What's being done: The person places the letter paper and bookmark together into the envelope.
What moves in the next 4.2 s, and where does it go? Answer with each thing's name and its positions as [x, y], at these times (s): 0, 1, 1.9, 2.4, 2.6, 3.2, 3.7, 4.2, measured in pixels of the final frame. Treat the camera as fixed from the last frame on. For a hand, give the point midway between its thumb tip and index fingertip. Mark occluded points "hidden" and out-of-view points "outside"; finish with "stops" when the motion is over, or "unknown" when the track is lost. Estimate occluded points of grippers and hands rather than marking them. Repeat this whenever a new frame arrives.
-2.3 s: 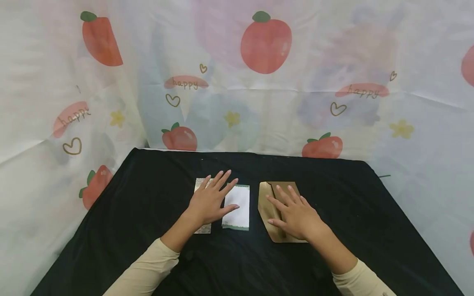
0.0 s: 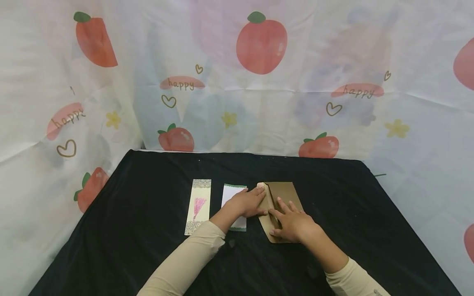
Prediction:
left hand: [275, 201] [274, 201] [274, 201] [273, 201] [272, 203] [270, 210] [262, 208] [250, 197]

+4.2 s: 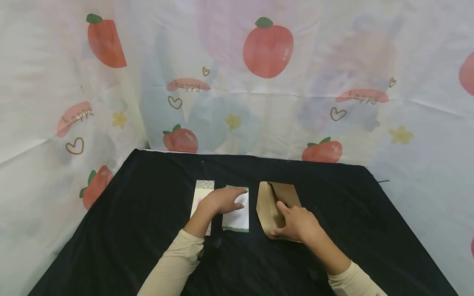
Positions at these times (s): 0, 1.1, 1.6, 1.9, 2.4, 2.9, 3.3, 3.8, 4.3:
left hand: [253, 199] [238, 193] [240, 196] [241, 198] [243, 201] [243, 202] [244, 202] [245, 202] [245, 197]

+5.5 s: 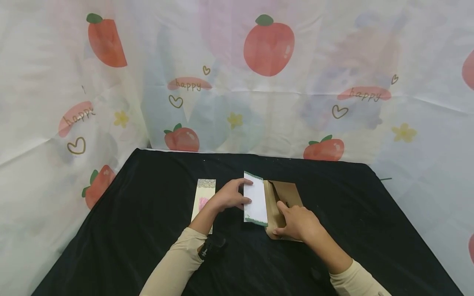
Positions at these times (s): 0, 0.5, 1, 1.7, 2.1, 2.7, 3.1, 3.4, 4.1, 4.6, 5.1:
white letter paper with green edges: [255, 200] [258, 201] [261, 202] [263, 203] [265, 205] [266, 204] [269, 205] stops
left hand: [261, 193] [264, 194] [266, 195] [267, 196] [268, 197] [269, 196] [270, 196] [271, 196] stops

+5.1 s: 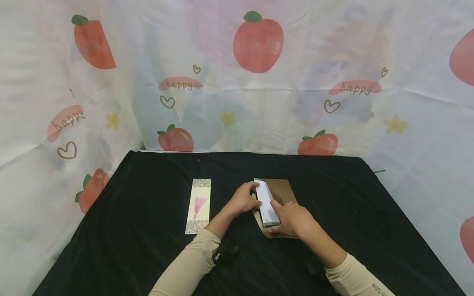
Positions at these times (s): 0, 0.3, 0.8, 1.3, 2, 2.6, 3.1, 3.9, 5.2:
left hand: [269, 194] [269, 194] [270, 193] [271, 193] [273, 193] [274, 192] [273, 191] [267, 188] [255, 183]

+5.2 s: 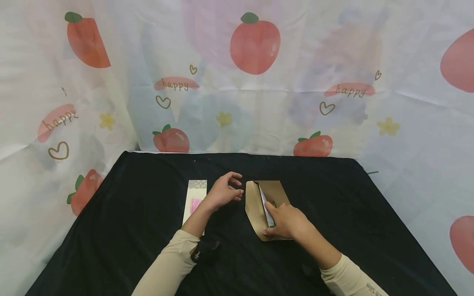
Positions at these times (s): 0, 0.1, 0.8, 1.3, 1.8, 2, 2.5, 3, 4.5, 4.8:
left hand: [252, 184] [251, 184] [242, 187] [232, 186] [219, 187] [214, 188] [204, 190] [197, 193] [207, 194] [206, 194]

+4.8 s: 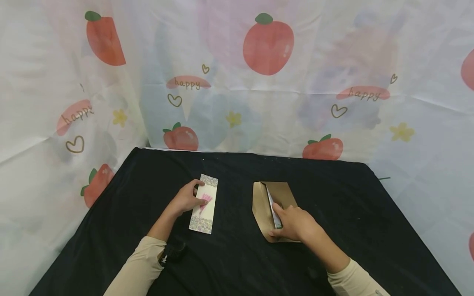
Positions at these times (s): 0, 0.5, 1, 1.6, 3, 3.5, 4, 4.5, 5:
cream bookmark with pink tassel: [204, 204] [205, 203] [209, 203] [223, 201] [250, 208] [253, 210] [255, 210] [260, 210] [263, 210]
left hand: [214, 192] [216, 192] [222, 191] [235, 189] [259, 194] [261, 197] stops

